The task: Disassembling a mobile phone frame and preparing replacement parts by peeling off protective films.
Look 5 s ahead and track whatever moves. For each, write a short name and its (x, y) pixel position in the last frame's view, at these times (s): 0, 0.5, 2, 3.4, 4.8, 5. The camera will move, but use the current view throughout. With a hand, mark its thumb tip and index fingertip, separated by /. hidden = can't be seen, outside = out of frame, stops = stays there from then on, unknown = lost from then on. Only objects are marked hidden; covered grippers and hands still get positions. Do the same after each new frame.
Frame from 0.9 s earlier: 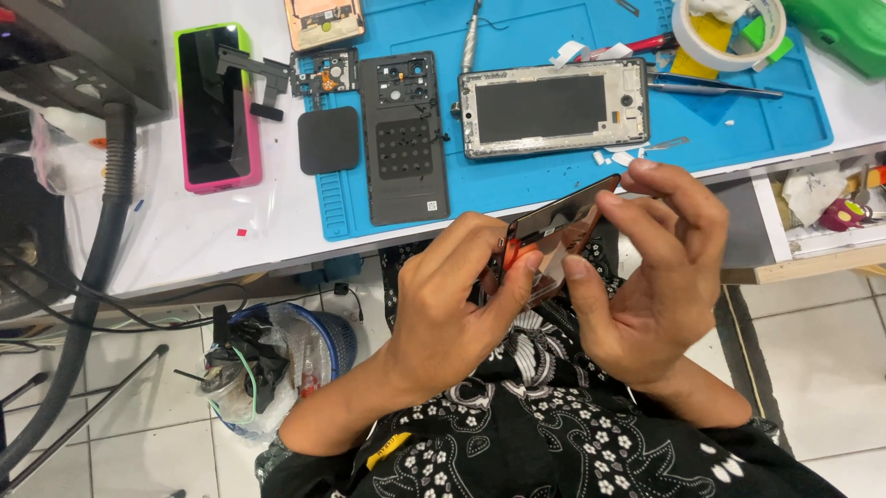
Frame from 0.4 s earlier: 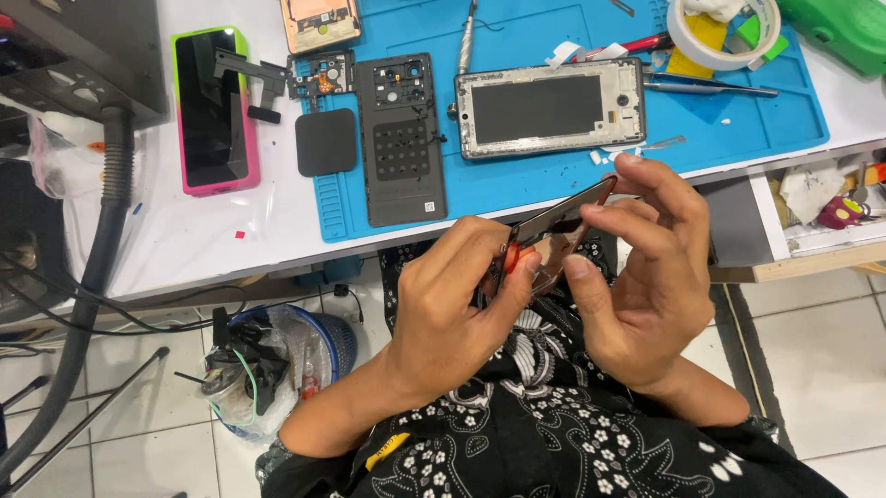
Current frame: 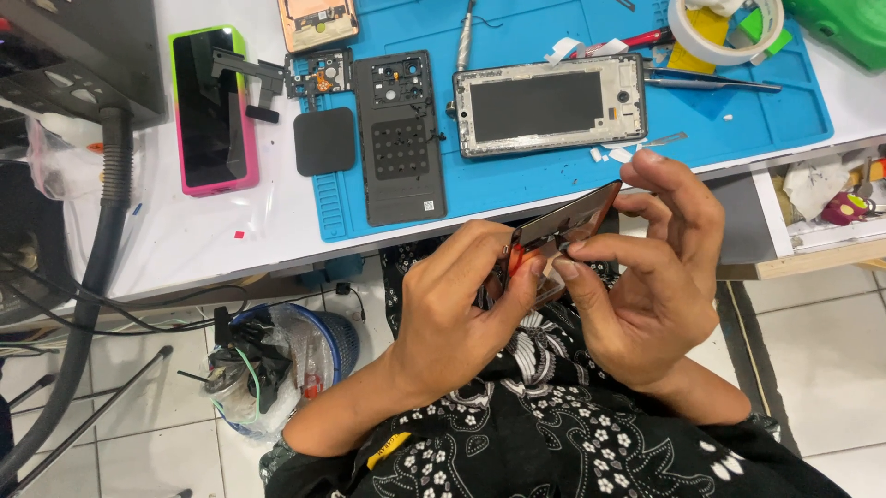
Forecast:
copper-backed replacement phone screen: (558, 245) (565, 243) (563, 263) (560, 284) stops
left hand: (536, 259)/(514, 274) (538, 264)/(527, 268) (542, 278)/(544, 261) (529, 274)/(498, 288) (537, 234)/(528, 242) (539, 236)/(532, 244)
right hand: (570, 252)/(577, 246) (550, 269)/(560, 269) (535, 308)/(548, 312) (632, 273)/(624, 195) (584, 185)/(587, 179) (566, 192)/(583, 183)

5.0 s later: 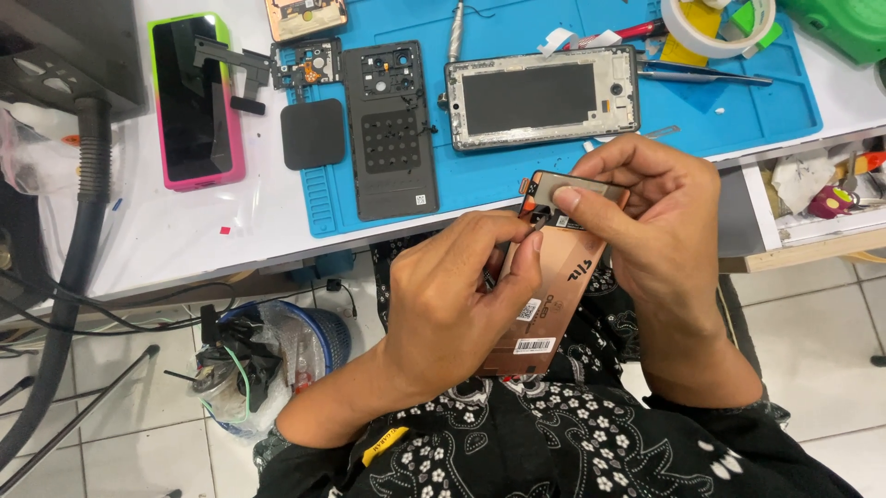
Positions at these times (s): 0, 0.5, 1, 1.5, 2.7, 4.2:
copper-backed replacement phone screen: (548, 274) (554, 278) (559, 278) (562, 277) (570, 282) (581, 280)
left hand: (532, 232)/(525, 240) (526, 242)/(517, 253) (530, 250)/(515, 262) (532, 253)/(513, 260) (519, 259)/(500, 266) (521, 267)/(505, 272)
right hand: (559, 187)/(575, 177) (552, 211)/(561, 196) (555, 224)/(566, 206) (558, 225)/(571, 206) (563, 231)/(572, 212) (565, 232)/(580, 212)

